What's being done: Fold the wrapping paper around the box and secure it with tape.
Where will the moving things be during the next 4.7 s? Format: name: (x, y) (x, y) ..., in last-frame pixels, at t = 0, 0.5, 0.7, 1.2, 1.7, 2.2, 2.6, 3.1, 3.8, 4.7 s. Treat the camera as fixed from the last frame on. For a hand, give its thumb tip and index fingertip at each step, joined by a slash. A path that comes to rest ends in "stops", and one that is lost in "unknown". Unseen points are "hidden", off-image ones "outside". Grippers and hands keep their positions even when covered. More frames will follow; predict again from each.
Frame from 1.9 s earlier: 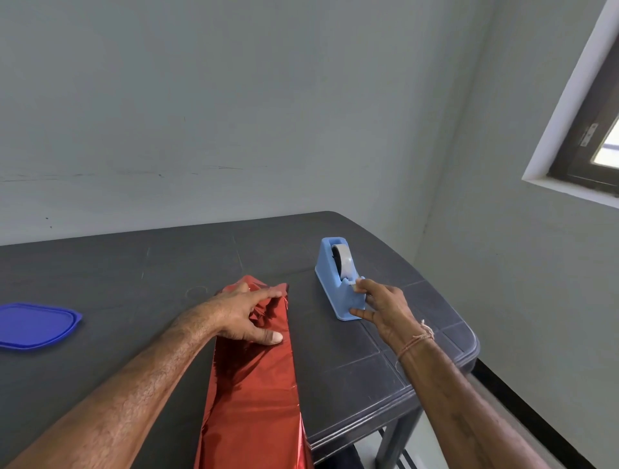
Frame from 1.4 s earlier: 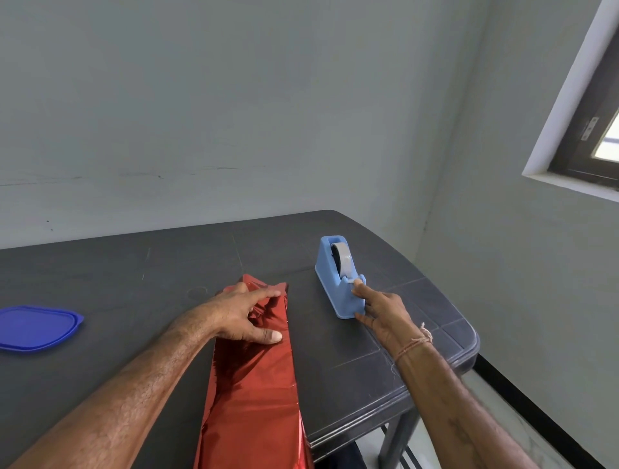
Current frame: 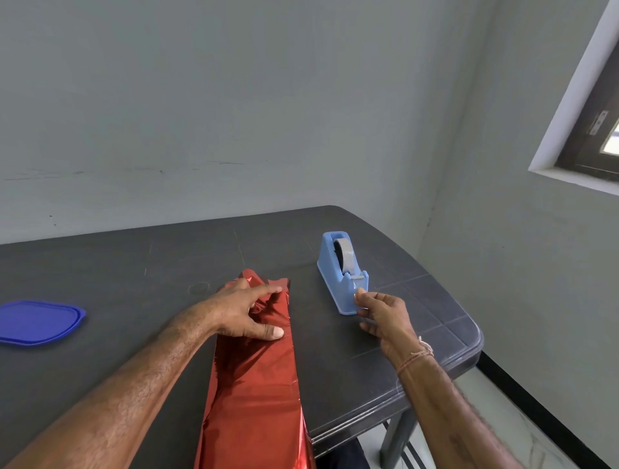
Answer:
box wrapped in red foil paper: (254, 381) (254, 381) (254, 381) (254, 381) (254, 381) (254, 381) (254, 381) (254, 381) (254, 381) (258, 361)
piece of clear tape: (359, 286) (350, 301) (306, 298) (275, 296) (275, 290) (281, 287) (282, 290) (280, 295) (276, 301) hidden
left hand: (284, 333)/(281, 287) (282, 336)/(280, 288) (282, 335)/(282, 288) (282, 334)/(280, 285) (282, 334)/(269, 287) (283, 334)/(280, 286) (283, 334)/(278, 285) (282, 335)/(277, 287) (282, 335)/(277, 285) (288, 308)/(280, 281)
right hand: (355, 290)/(356, 299) (350, 307)/(348, 321) (312, 293)/(319, 314) (271, 294)/(292, 303) (273, 287)/(298, 296) (278, 283)/(299, 296) (280, 287)/(299, 301) (277, 292)/(299, 305) (275, 298)/(295, 307) (285, 286)/(293, 307)

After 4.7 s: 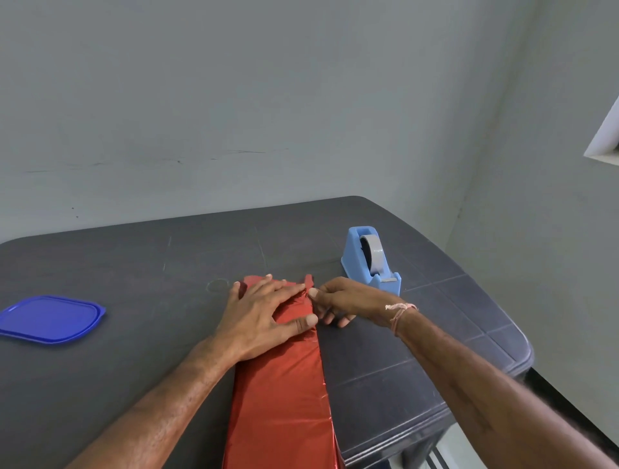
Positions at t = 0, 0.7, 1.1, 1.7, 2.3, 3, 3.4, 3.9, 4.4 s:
left hand: (313, 317)/(303, 283) (315, 321)/(300, 284) (315, 322)/(297, 286) (315, 323)/(300, 287) (315, 323)/(299, 287) (315, 322)/(299, 287) (315, 322)/(299, 286) (315, 323)/(299, 286) (313, 317)/(279, 260)
right hand: (308, 289)/(316, 311) (310, 297)/(317, 314) (309, 299)/(317, 316) (308, 300)/(319, 314) (307, 302)/(314, 313) (307, 312)/(319, 310) (304, 301)/(317, 303) (303, 289)/(313, 302) (293, 297)/(310, 295)

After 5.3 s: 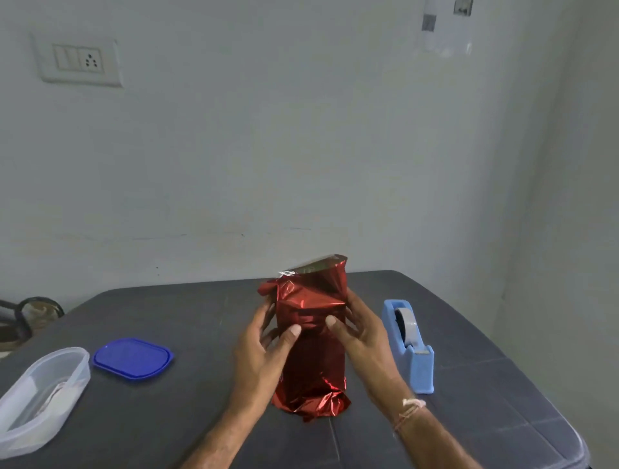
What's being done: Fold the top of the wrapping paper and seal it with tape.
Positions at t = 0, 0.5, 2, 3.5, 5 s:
left hand: (300, 327)/(284, 296) (309, 313)/(283, 277) (315, 317)/(269, 270) (315, 307)/(289, 271) (296, 279)/(304, 298)
right hand: (328, 317)/(335, 286) (336, 306)/(345, 278) (297, 228)/(295, 231) (314, 227)/(311, 223) (345, 286)/(327, 293)

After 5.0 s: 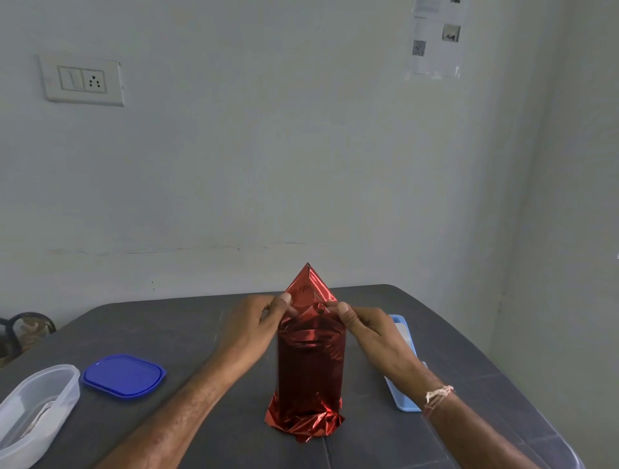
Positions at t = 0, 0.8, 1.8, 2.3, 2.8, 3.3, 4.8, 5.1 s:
left hand: (290, 295)/(297, 314) (314, 325)/(309, 303) (313, 322)/(308, 299) (308, 312)/(300, 314) (307, 313)/(302, 292) (309, 313)/(308, 292) (322, 319)/(315, 300) (324, 319)/(319, 295)
right hand: (338, 302)/(320, 309) (332, 307)/(327, 300) (319, 321)/(318, 298) (324, 317)/(322, 306) (322, 318)/(316, 306) (319, 323)/(312, 301) (327, 315)/(320, 299) (324, 303)/(315, 293)

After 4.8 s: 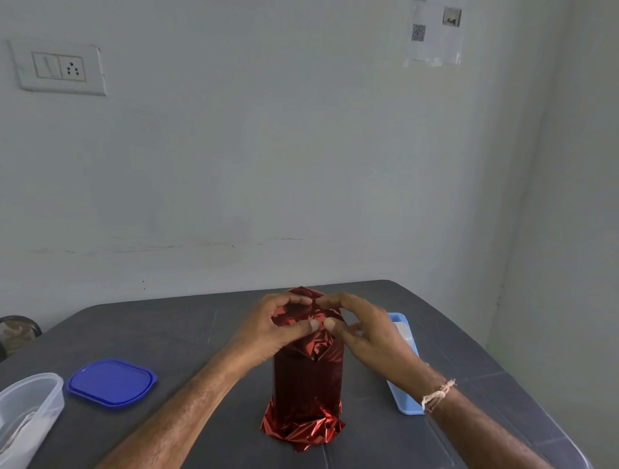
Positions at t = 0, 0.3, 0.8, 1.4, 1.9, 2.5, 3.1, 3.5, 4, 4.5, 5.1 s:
right hand: (326, 319)/(318, 302) (322, 305)/(312, 295) (322, 302)/(311, 297) (329, 301)/(318, 294) (421, 346)/(424, 355) (409, 356)/(421, 363) (414, 366)/(419, 375) (419, 369)/(420, 385) (419, 375)/(418, 383) (420, 379)/(418, 387) (418, 381)/(415, 390)

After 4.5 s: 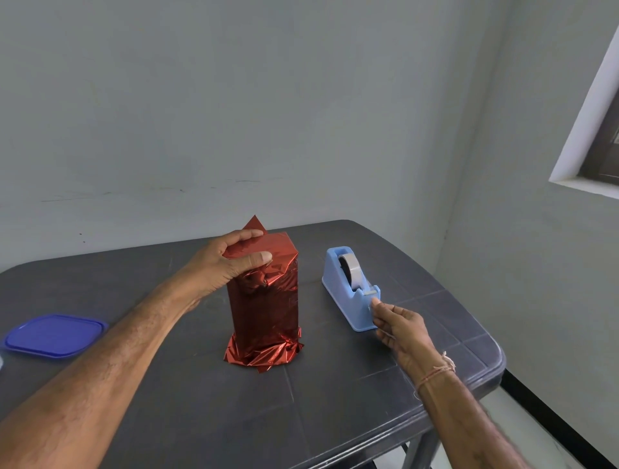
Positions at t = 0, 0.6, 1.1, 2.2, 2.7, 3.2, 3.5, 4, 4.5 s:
piece of clear tape: (373, 299) (372, 301) (369, 308) (256, 244) (257, 246) (258, 247) (274, 242) hidden hidden
right hand: (372, 300)/(370, 308) (370, 302)/(368, 310) (368, 311)/(365, 322) (255, 246)/(280, 244) unknown

